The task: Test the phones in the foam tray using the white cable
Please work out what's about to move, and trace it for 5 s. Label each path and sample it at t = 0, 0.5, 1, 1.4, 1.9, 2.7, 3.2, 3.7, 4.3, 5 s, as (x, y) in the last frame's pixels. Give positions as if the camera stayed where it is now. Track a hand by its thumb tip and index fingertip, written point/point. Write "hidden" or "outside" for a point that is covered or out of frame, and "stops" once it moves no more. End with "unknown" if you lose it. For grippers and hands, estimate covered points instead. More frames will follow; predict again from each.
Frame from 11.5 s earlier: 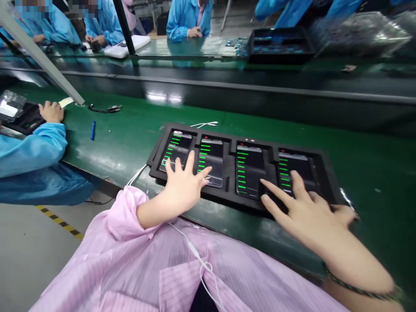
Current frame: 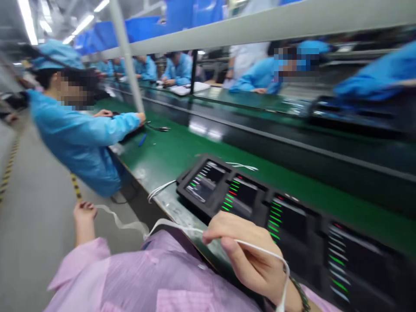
white cable: (176, 225) outside (212, 255) (212, 255) (214, 263) (210, 257) (194, 259) (187, 254) stops
black smartphone: (206, 180) (206, 180) (206, 180) (211, 176) (212, 177) (206, 190) stops
black smartphone: (239, 199) (239, 199) (239, 199) (242, 202) (240, 199) (238, 216) (239, 204) (232, 217) stops
right hand: (226, 240)/(205, 244) outside (281, 218)/(278, 207) (246, 205)/(259, 197) (244, 201)/(252, 191) (243, 202)/(241, 202) (205, 208)/(205, 202) (216, 177)/(220, 175) (216, 175)/(216, 170) (220, 175)/(224, 187)

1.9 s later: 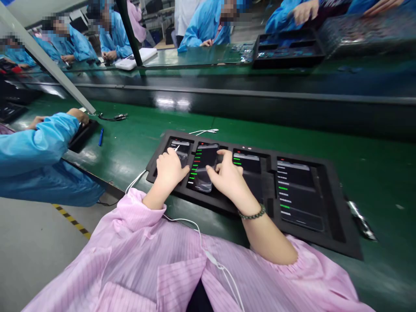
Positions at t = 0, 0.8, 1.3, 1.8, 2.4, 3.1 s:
white cable: (197, 228) (186, 231) (177, 236) (171, 234) stops
black smartphone: (178, 154) (174, 170) stops
black smartphone: (203, 167) (202, 184) (200, 173) (197, 188) stops
left hand: (185, 165)/(172, 154) (138, 180)/(134, 196) (163, 195)/(161, 205) (163, 191)/(161, 201) (165, 190)/(160, 193) (163, 189)/(163, 202)
right hand: (207, 167)/(213, 155) (204, 170)/(204, 169) (177, 188)/(177, 180) (181, 153)/(186, 149) (181, 151)/(181, 146) (185, 150)/(191, 159)

